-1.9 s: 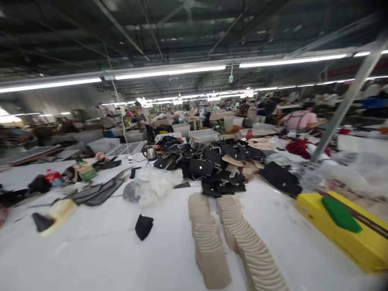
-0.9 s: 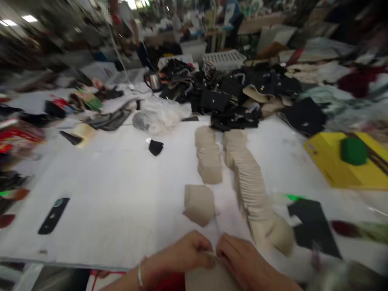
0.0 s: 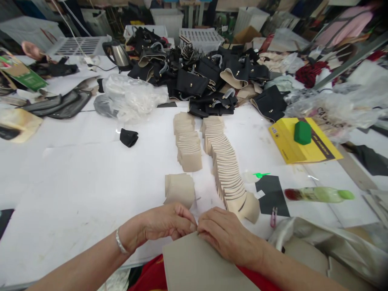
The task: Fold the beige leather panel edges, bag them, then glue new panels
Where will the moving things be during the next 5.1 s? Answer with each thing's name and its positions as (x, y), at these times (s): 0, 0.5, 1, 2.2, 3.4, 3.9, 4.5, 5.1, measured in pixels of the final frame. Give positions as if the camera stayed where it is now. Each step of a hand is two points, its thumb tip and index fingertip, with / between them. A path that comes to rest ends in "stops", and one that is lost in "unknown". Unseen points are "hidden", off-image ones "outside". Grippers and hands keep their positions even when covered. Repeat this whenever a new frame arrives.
beige leather panel: (200, 265) (204, 256) (192, 209) (193, 217) (194, 202) (197, 213) (194, 212) (192, 211)
left hand: (196, 231)/(195, 235) (197, 228)/(199, 226) (193, 197)/(194, 197) (190, 203)/(187, 209) (194, 204)/(190, 207) (197, 204)/(191, 207) (191, 206)/(190, 209) (186, 200)/(187, 201)
right hand: (201, 232)/(200, 236) (203, 217)/(199, 213) (192, 193)/(192, 198) (194, 204)/(192, 211) (200, 210)/(192, 209) (200, 207)/(196, 209) (196, 206)/(193, 208) (195, 196)/(192, 187)

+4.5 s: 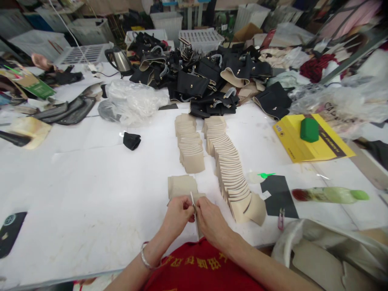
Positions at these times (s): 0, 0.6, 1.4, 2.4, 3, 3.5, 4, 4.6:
beige leather panel: (196, 215) (194, 214) (197, 250) (198, 255) (198, 261) stops
left hand: (193, 209)/(192, 212) (187, 203)/(188, 204) (197, 225)/(197, 230) (198, 228)/(189, 235) (197, 227)/(195, 235) (198, 226)/(199, 236) stops
right hand: (198, 209)/(195, 211) (196, 199)/(193, 190) (204, 226)/(199, 211) (204, 225)/(201, 226) (203, 227)/(203, 232) (205, 227)/(203, 231) (206, 223)/(203, 230) (210, 209)/(208, 215)

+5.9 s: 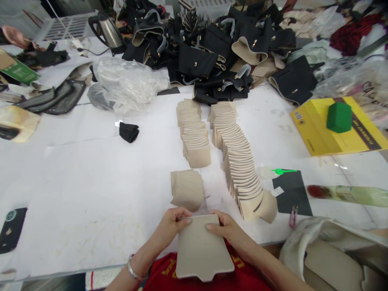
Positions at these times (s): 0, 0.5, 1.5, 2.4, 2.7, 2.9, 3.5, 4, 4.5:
beige leather panel: (203, 247) (199, 215) (190, 197) (190, 200) (190, 202) (192, 203) (210, 221) (254, 236) (326, 279)
small stack of beige leather panels: (187, 189) (187, 188) (188, 182) (189, 185) (190, 185) (192, 185) (212, 201) (260, 214) (338, 258)
left hand: (193, 220)/(192, 222) (179, 182)/(174, 180) (184, 193)/(182, 182) (183, 198)/(182, 182) (184, 200)/(183, 186) (186, 202)/(185, 187) (206, 222)/(207, 205) (252, 239)/(252, 218) (334, 283)/(333, 258)
right hand: (207, 226)/(208, 224) (205, 206)/(206, 191) (194, 202)/(204, 181) (195, 208)/(205, 185) (196, 205)/(206, 183) (198, 205)/(208, 184) (217, 217)/(231, 198) (257, 235)/(279, 219) (319, 278)/(360, 279)

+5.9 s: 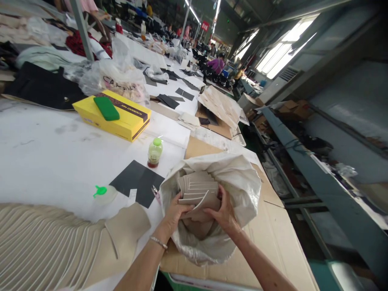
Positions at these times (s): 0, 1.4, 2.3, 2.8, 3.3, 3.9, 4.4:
beige leather panel: (202, 208) (208, 222) hidden hidden hidden hidden hidden
small stack of beige leather panels: (198, 190) (197, 196) (214, 200) (214, 200) hidden hidden hidden
white woven sack: (213, 207) (214, 208) (221, 210) (226, 207) outside stops
beige leather panel: hidden (224, 179) (245, 178) (234, 191) (207, 223) hidden hidden
left hand: (196, 206)/(191, 191) (195, 203)/(176, 190) (197, 196)/(197, 190) (196, 198)/(193, 198) (123, 259)/(135, 237) unknown
right hand: (206, 208)/(219, 185) (244, 172)/(237, 171) (255, 161)/(254, 160) unknown

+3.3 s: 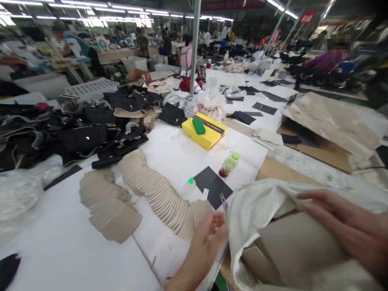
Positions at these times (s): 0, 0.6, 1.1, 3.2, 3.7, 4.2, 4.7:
beige leather panel: (300, 247) outside outside hidden hidden outside outside
left hand: (227, 226)/(226, 220) outside outside unknown
right hand: (297, 198)/(294, 200) (137, 284)/outside outside unknown

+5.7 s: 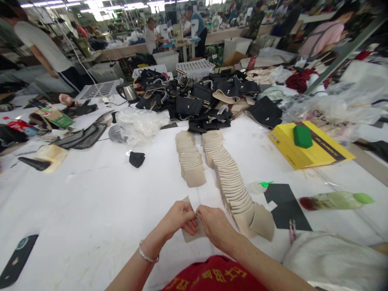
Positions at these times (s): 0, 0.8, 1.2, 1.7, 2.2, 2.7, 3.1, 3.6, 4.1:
beige leather panel: (192, 220) (196, 216) (197, 208) (192, 241) (191, 231) (194, 235) (195, 233) (200, 231) (199, 222)
left hand: (197, 218)/(196, 221) (194, 214)/(194, 218) (196, 210)/(198, 210) (188, 228)/(195, 232) (191, 240)/(201, 233) (190, 234)/(199, 237) (193, 234)/(198, 238) (198, 232)/(200, 241) (191, 227)/(195, 233)
right hand: (201, 217)/(199, 220) (202, 210)/(200, 215) (202, 207)/(201, 212) (207, 228)/(199, 225) (206, 228)/(204, 231) (206, 229)/(206, 233) (203, 232)/(201, 237) (200, 234)/(208, 239) (206, 227)/(208, 229)

